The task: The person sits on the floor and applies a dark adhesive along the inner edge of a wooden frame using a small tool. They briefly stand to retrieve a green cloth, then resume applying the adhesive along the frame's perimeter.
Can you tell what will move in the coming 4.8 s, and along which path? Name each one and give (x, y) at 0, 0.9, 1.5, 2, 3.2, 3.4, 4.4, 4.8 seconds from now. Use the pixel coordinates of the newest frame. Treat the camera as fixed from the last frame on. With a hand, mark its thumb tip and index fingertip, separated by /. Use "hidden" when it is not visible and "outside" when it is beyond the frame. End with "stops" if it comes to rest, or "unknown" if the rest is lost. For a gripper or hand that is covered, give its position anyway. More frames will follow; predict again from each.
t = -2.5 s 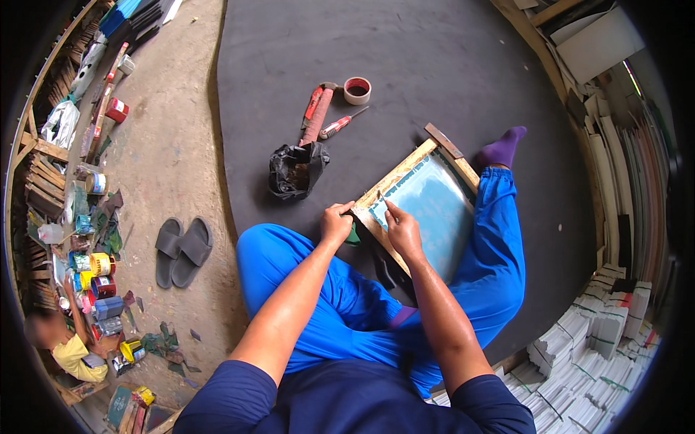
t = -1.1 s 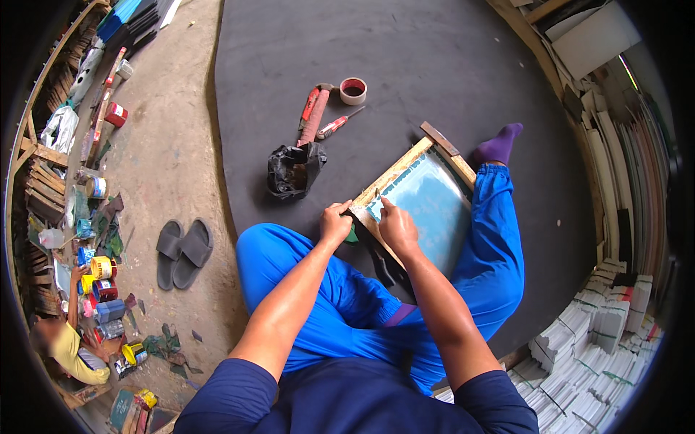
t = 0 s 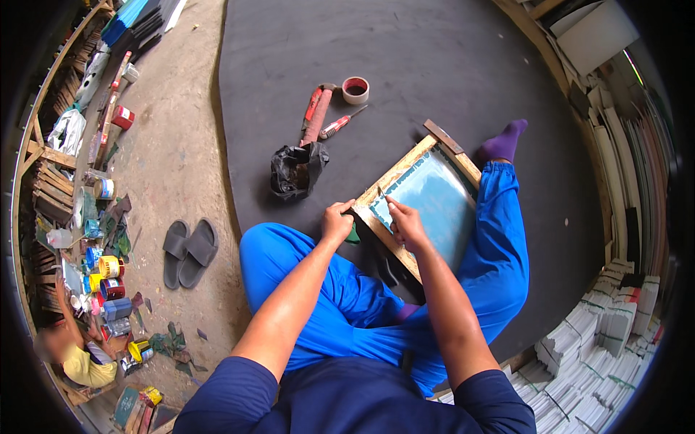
right hand: (389, 207)/(388, 198) (400, 200)/(397, 190) (398, 199)/(392, 192) (395, 203)/(394, 191) (398, 200)/(398, 192) stops

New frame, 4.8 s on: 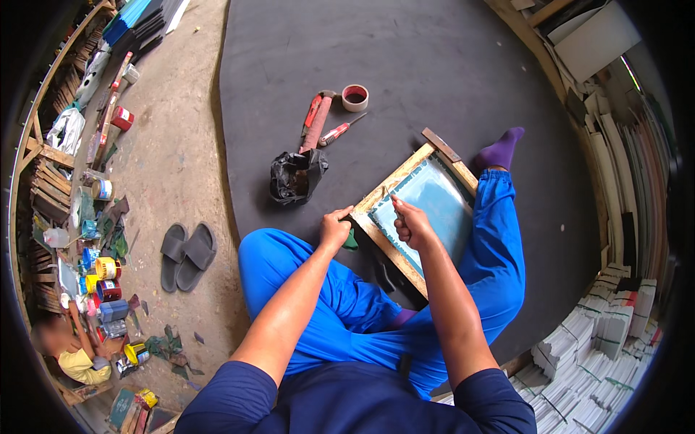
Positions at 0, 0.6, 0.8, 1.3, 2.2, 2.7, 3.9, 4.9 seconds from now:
small thin metal hand tool: (390, 194) (389, 195) (389, 195) (389, 195) (390, 194) (385, 200) (384, 200) (379, 206)
right hand: (399, 203)/(393, 197) (394, 210)/(393, 201) (393, 209)/(393, 200) (395, 208)/(395, 198) (399, 204)/(393, 200) (392, 215)/(390, 206) (391, 216)/(392, 200) (387, 223)/(386, 210)

